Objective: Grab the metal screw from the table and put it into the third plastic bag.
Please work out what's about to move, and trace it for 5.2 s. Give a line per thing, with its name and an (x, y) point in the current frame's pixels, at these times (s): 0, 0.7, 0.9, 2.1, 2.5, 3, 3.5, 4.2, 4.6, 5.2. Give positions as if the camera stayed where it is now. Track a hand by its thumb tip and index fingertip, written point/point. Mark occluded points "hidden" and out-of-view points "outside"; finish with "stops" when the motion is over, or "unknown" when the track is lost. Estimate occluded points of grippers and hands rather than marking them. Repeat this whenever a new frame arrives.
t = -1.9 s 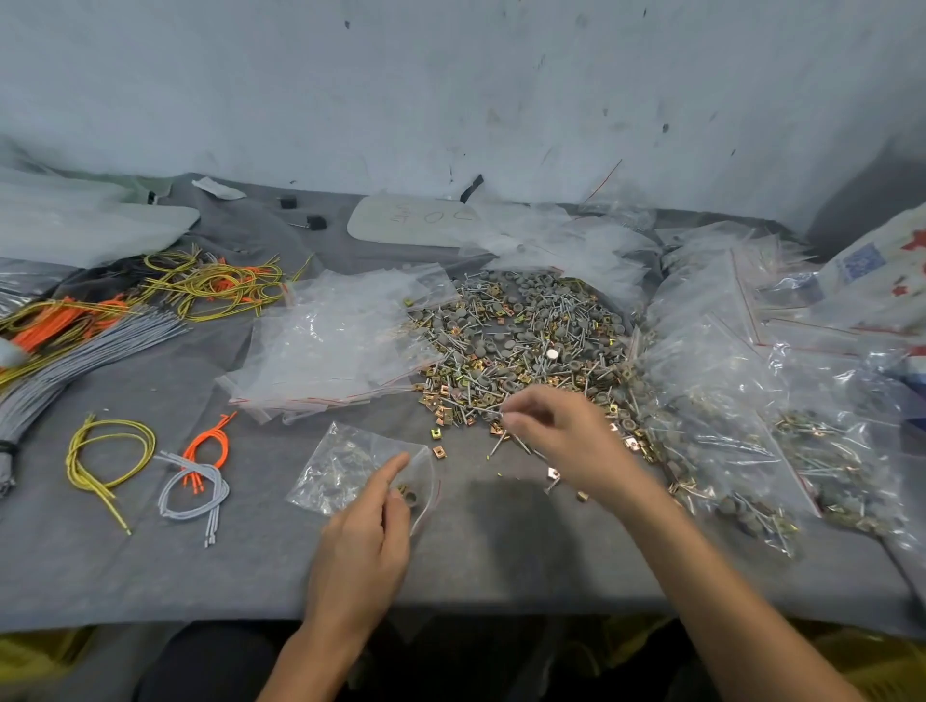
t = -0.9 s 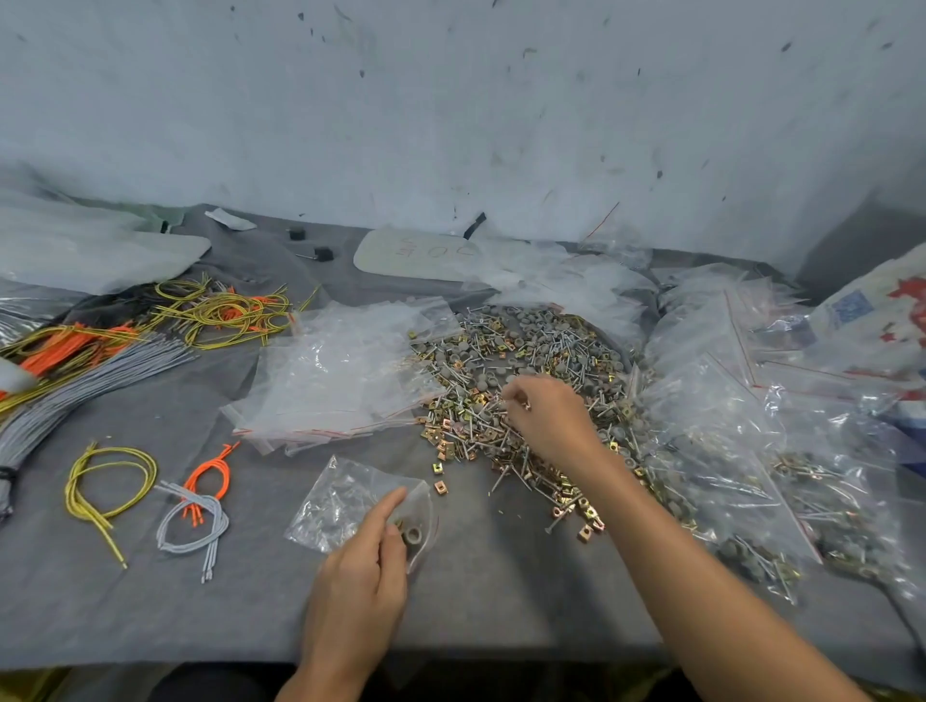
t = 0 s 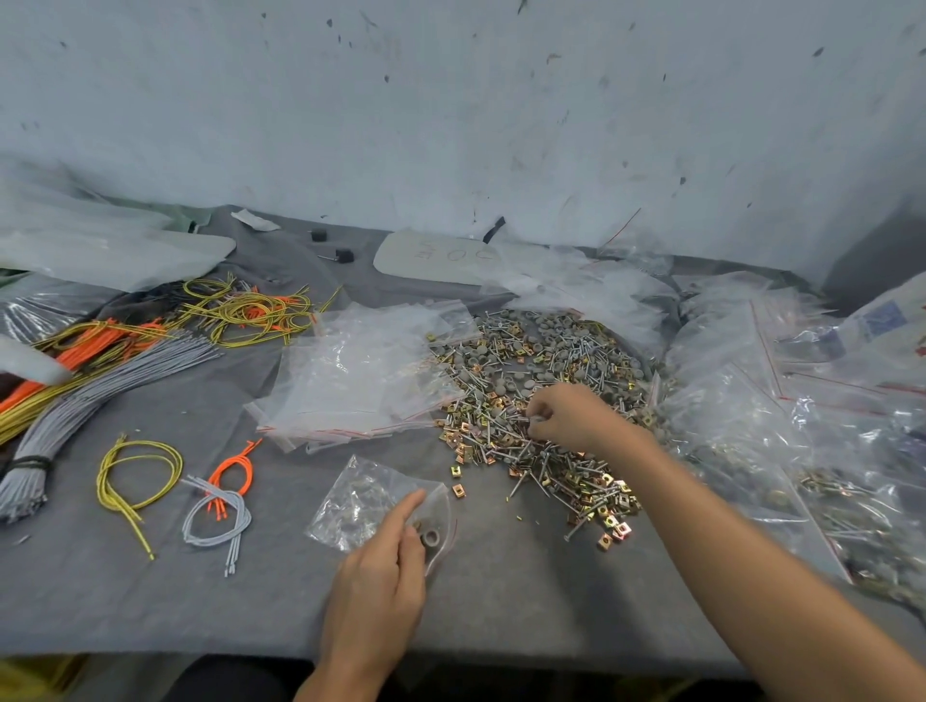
silver metal screw: hidden (498, 517) (455, 539) hidden hidden hidden hidden hidden hidden hidden
left hand: (412, 532)/(425, 487) (412, 536)/(421, 489) (412, 533)/(424, 489) (412, 533)/(417, 483) (408, 531)/(417, 484) (401, 518)/(430, 495) (409, 527)/(433, 500) (409, 533)/(429, 496) (406, 531)/(424, 495) (452, 572)/(462, 519)
right hand: (534, 426)/(540, 425) (496, 529)/(499, 526) (454, 544)/(457, 544) (438, 525)/(420, 513) (433, 531)/(409, 515) (441, 560)/(413, 554) (568, 438)/(554, 437) (556, 428)/(558, 433) (441, 541)/(437, 536) (501, 505)/(492, 502)

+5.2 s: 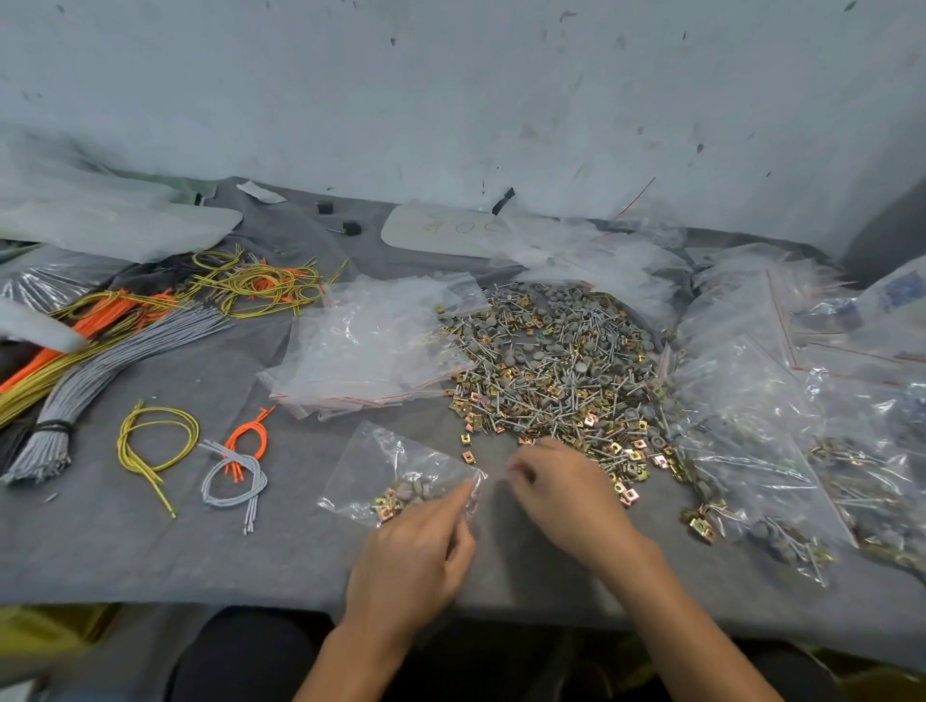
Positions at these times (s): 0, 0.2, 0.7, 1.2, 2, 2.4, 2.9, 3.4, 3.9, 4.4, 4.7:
silver metal screw: (522, 457) (520, 458) (495, 478) hidden hidden hidden hidden hidden hidden hidden hidden
left hand: (463, 533)/(473, 482) (467, 533)/(478, 489) (441, 497)/(449, 456) (407, 486)/(418, 448) (410, 486)/(420, 451) (411, 487)/(419, 453) (415, 490)/(422, 448) (411, 491)/(423, 455) (408, 489)/(418, 451) stops
right hand: (510, 470)/(501, 467) (523, 455)/(512, 443) (496, 480)/(502, 486) (446, 481)/(442, 485) (527, 449)/(518, 449) (558, 441)/(559, 442) (488, 474)/(493, 488) (442, 461)/(449, 472) (567, 395)/(559, 395) (565, 413)/(549, 390) (563, 412)/(562, 409)

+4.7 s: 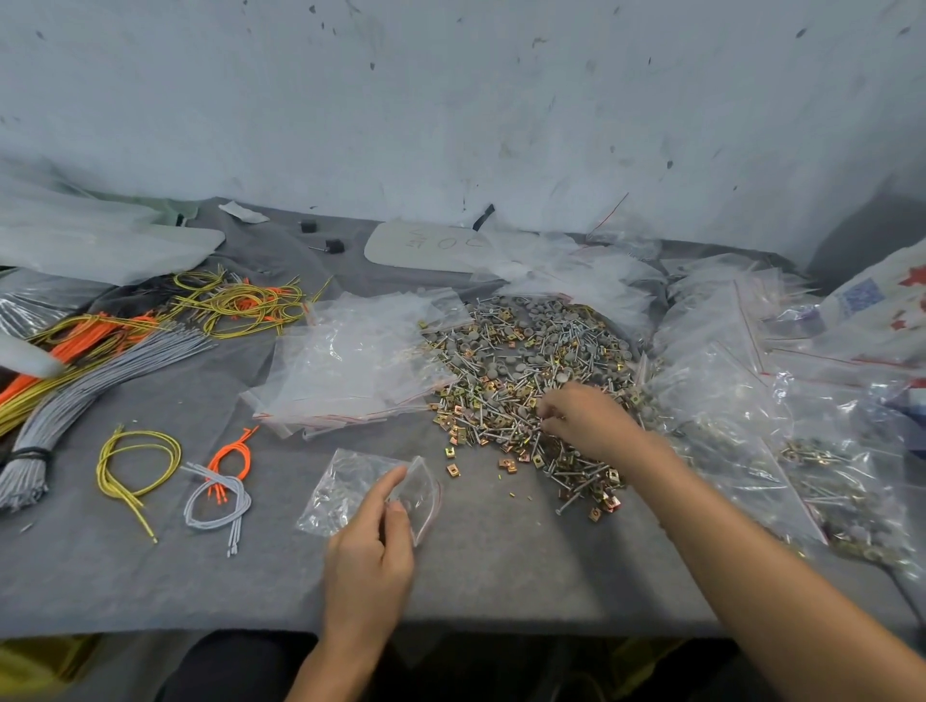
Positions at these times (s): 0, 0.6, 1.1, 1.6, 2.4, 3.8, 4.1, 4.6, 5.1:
silver metal screw: hidden hidden (537, 402) (416, 502) hidden hidden hidden hidden hidden
right hand: (545, 422)/(544, 420) (555, 400)/(552, 406) (537, 408)/(536, 415) (422, 499)/(416, 495) (544, 426)/(543, 429) (432, 487)/(442, 489) (436, 483)/(440, 488) (407, 485)/(420, 487) (530, 434)/(537, 431)

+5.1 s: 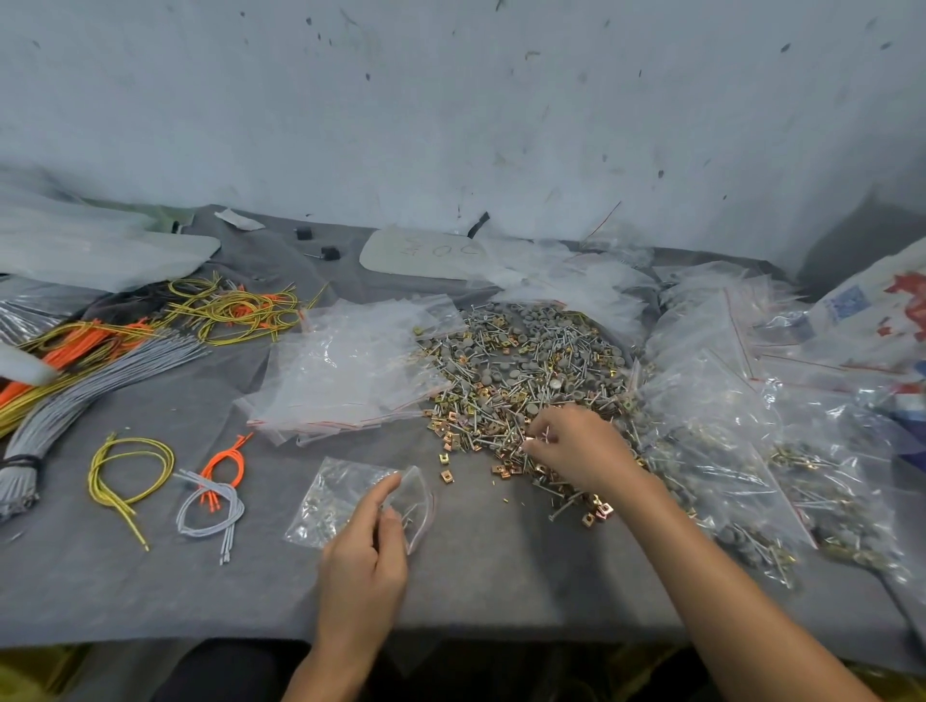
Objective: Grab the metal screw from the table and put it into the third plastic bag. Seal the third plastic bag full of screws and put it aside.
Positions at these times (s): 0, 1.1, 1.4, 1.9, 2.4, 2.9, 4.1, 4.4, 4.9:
clear zip bag with screws and hardware: (356, 505) (359, 506) (357, 505) (354, 505) (353, 506) (354, 505) (416, 477) (459, 514) (496, 523)
silver metal screw: hidden (452, 461) (418, 488) (410, 503) hidden hidden hidden hidden hidden
left hand: (389, 514)/(400, 476) (390, 513)/(400, 477) (387, 511)/(399, 474) (389, 512)/(398, 475) (389, 513)/(400, 476) (387, 512)/(400, 475) (383, 435)/(390, 418) (432, 455)/(434, 428) (472, 465)/(477, 446)
right hand: (524, 440)/(531, 437) (454, 459)/(475, 471) (417, 497)/(438, 497) (408, 505)/(429, 508) (401, 505)/(408, 492) (410, 498)/(407, 494) (473, 425)/(462, 416) (509, 433)/(508, 422) (487, 455)/(488, 443)

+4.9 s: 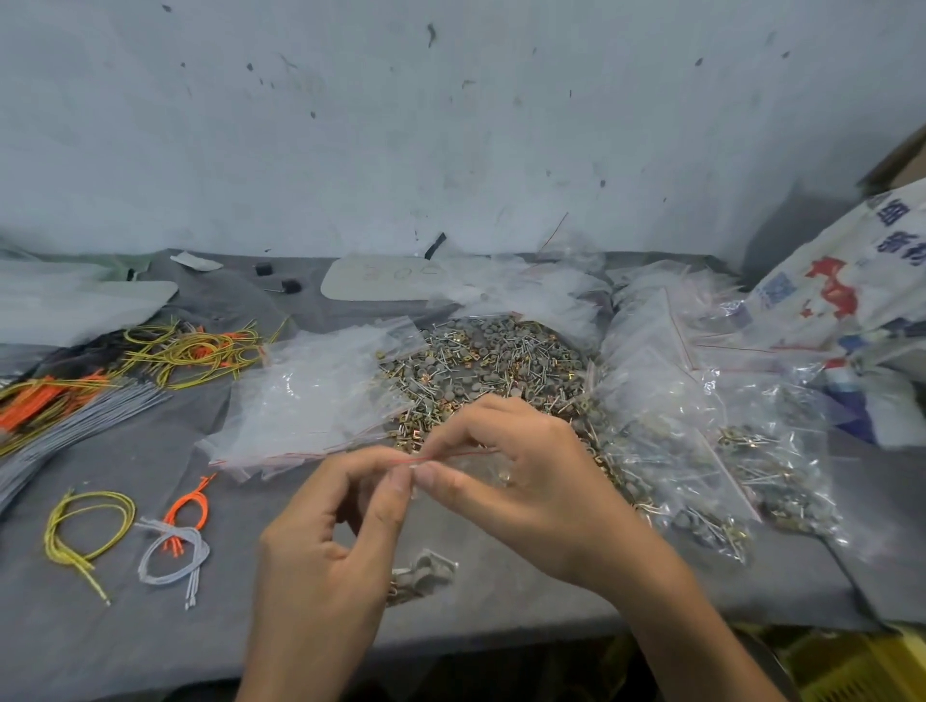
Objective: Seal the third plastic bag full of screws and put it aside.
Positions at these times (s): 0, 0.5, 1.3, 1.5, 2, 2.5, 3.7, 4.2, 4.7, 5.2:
clear zip bag with screws and hardware: (431, 531) (434, 531) (433, 521) (453, 514) (474, 516) (465, 535) (488, 524) (472, 532) (476, 568) (480, 568)
left hand: (403, 479)/(410, 461) (405, 485)/(410, 460) (368, 463)/(372, 449) (390, 464)/(394, 449) (432, 474)/(431, 452) (418, 475)/(428, 468) (441, 508)/(436, 493) (475, 506)/(465, 460) (486, 522)/(481, 490) (455, 535)/(457, 516)
right hand: (418, 469)/(422, 457) (425, 467)/(428, 461) (517, 450)/(517, 453) (536, 443)/(539, 450) (549, 449)/(545, 454) (539, 470)/(526, 472) (529, 460)/(516, 459) (502, 479)/(493, 470) (491, 516)/(478, 493) (501, 505)/(491, 502)

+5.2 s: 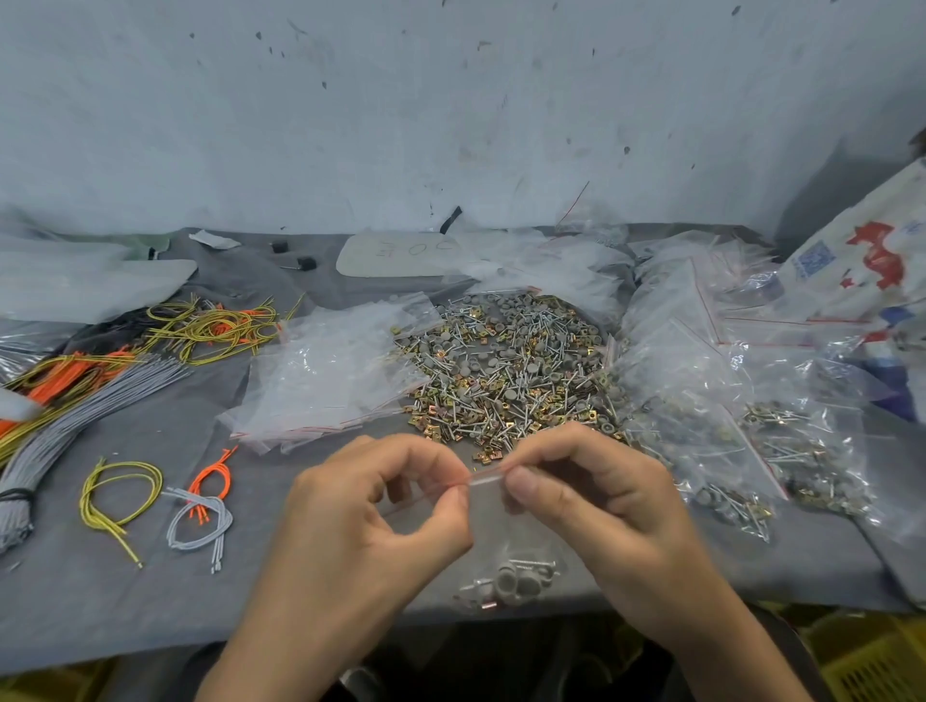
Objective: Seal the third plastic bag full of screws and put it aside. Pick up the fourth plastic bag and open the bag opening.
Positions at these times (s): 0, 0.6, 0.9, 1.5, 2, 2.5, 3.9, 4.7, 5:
clear zip bag with screws and hardware: (492, 538) (513, 507) (532, 513) (811, 414) (774, 393) stops
empty clear zip bag: hidden hidden hidden hidden (325, 367) (335, 374) (470, 492) (412, 464) (402, 458)
left hand: (467, 506)/(469, 487) (420, 507)/(419, 493) (510, 530)/(491, 461) (529, 450)/(525, 418) (355, 425)/(360, 412) (383, 396)/(388, 399) (471, 495)/(467, 505) (432, 501)/(434, 475) (404, 492)/(424, 477)
right hand: (514, 477)/(504, 473) (583, 430)/(557, 429) (596, 433)/(578, 431) (789, 405)/(770, 436) (741, 427)/(837, 415) (525, 558)/(536, 498) (483, 509)/(514, 502) (440, 508)/(427, 491) (438, 524)/(411, 513)

